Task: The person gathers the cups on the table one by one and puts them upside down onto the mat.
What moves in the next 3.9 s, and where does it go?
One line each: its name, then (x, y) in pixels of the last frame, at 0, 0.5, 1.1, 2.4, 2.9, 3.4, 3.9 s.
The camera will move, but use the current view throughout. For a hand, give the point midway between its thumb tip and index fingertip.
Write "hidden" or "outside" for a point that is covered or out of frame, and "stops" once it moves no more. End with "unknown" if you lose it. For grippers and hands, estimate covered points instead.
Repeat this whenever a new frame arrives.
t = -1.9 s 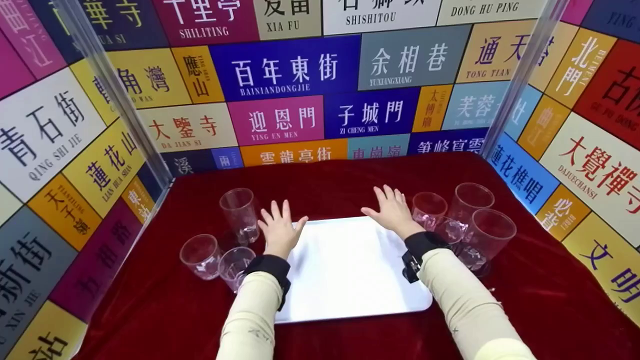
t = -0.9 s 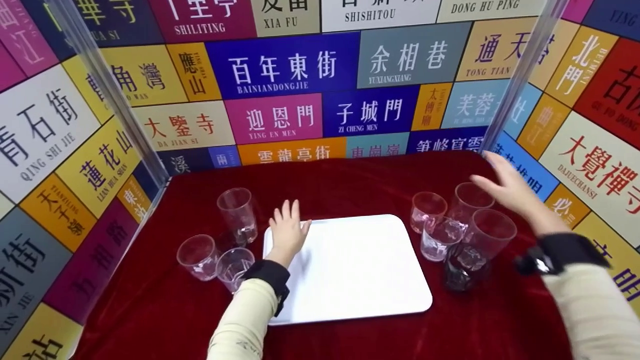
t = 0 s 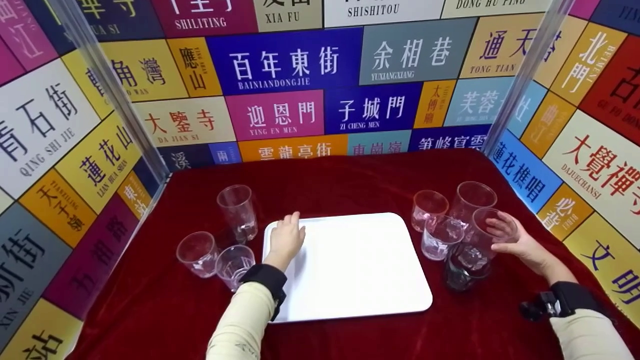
tall clear glass: (483, 236) (488, 232) (501, 201) (377, 180) (361, 190) (360, 192) (357, 196)
left hand: (307, 216) (306, 218) (302, 218) (319, 195) (350, 184) (358, 190) (351, 196)
right hand: (500, 224) (505, 218) (528, 179) (407, 173) (386, 184) (378, 187) (380, 190)

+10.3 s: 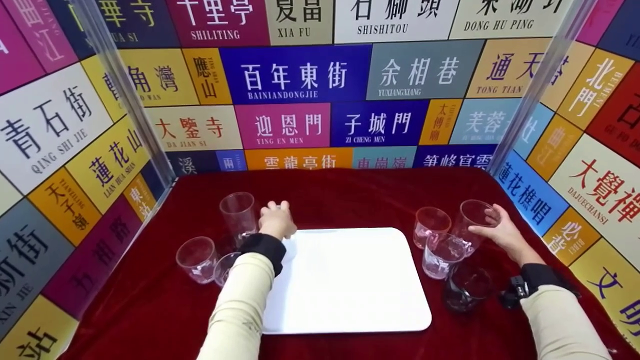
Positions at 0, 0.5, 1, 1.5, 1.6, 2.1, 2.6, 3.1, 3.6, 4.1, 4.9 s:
tall clear glass: (471, 226) (470, 225) (474, 196) (433, 166) (420, 168) (367, 183) (355, 190) (346, 193) (326, 227) (316, 232) (315, 233)
left hand: (294, 218) (296, 217) (318, 185) (331, 188) (333, 187) (334, 173) (335, 171) (337, 168) (341, 198) (332, 207) (332, 211)
right hand: (488, 211) (487, 210) (486, 178) (459, 157) (445, 161) (401, 175) (386, 188) (391, 184) (464, 188) (484, 203) (485, 204)

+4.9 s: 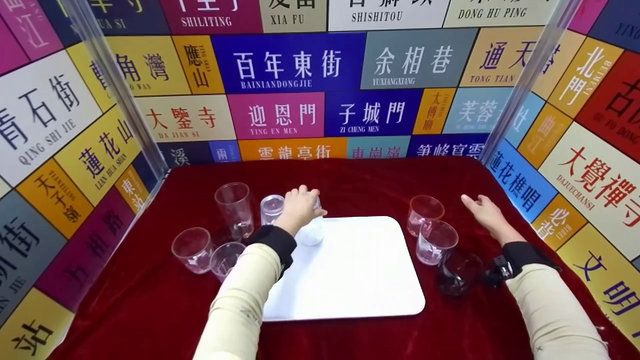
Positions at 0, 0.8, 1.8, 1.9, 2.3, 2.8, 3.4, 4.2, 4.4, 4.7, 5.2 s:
tall clear glass: (235, 210) (235, 210) (235, 210) (235, 210) (235, 210) (235, 210) (230, 206) (249, 169) (260, 159) (294, 156) (322, 166)
left hand: (327, 200) (326, 199) (276, 147) (243, 147) (222, 183) (233, 194) (236, 195) (248, 159) (256, 153) (282, 153) (308, 163)
right hand: (477, 191) (480, 194) (489, 192) (490, 193) unknown

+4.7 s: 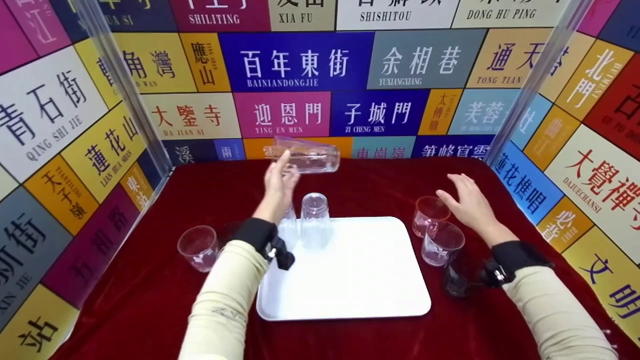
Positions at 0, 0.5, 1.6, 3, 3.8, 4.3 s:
tall clear glass: (306, 156) (333, 166) (352, 174) (346, 215) stops
left hand: (289, 152) (315, 163) (333, 169) (294, 171) (288, 173) (286, 173)
right hand: (448, 179) (421, 174) (374, 171) (350, 202) (364, 175) (460, 171)

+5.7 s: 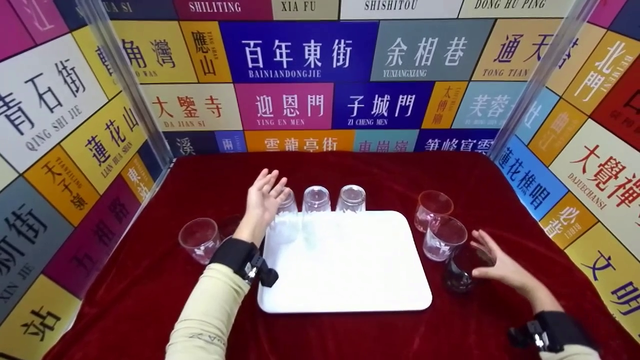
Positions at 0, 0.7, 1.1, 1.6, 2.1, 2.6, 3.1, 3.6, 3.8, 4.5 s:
dark smoky glass: (466, 269) (466, 269) (469, 268) (446, 224) (406, 211) (387, 214) (363, 206) (297, 243) (291, 250) (283, 252)
left hand: (275, 169) (271, 171) (272, 172) (291, 172) (352, 186) (381, 198) (361, 192) (313, 227) (305, 234) (300, 235)
right hand: (482, 244) (477, 258) (480, 255) (467, 213) (431, 205) (413, 207) (407, 204) (418, 212) stops

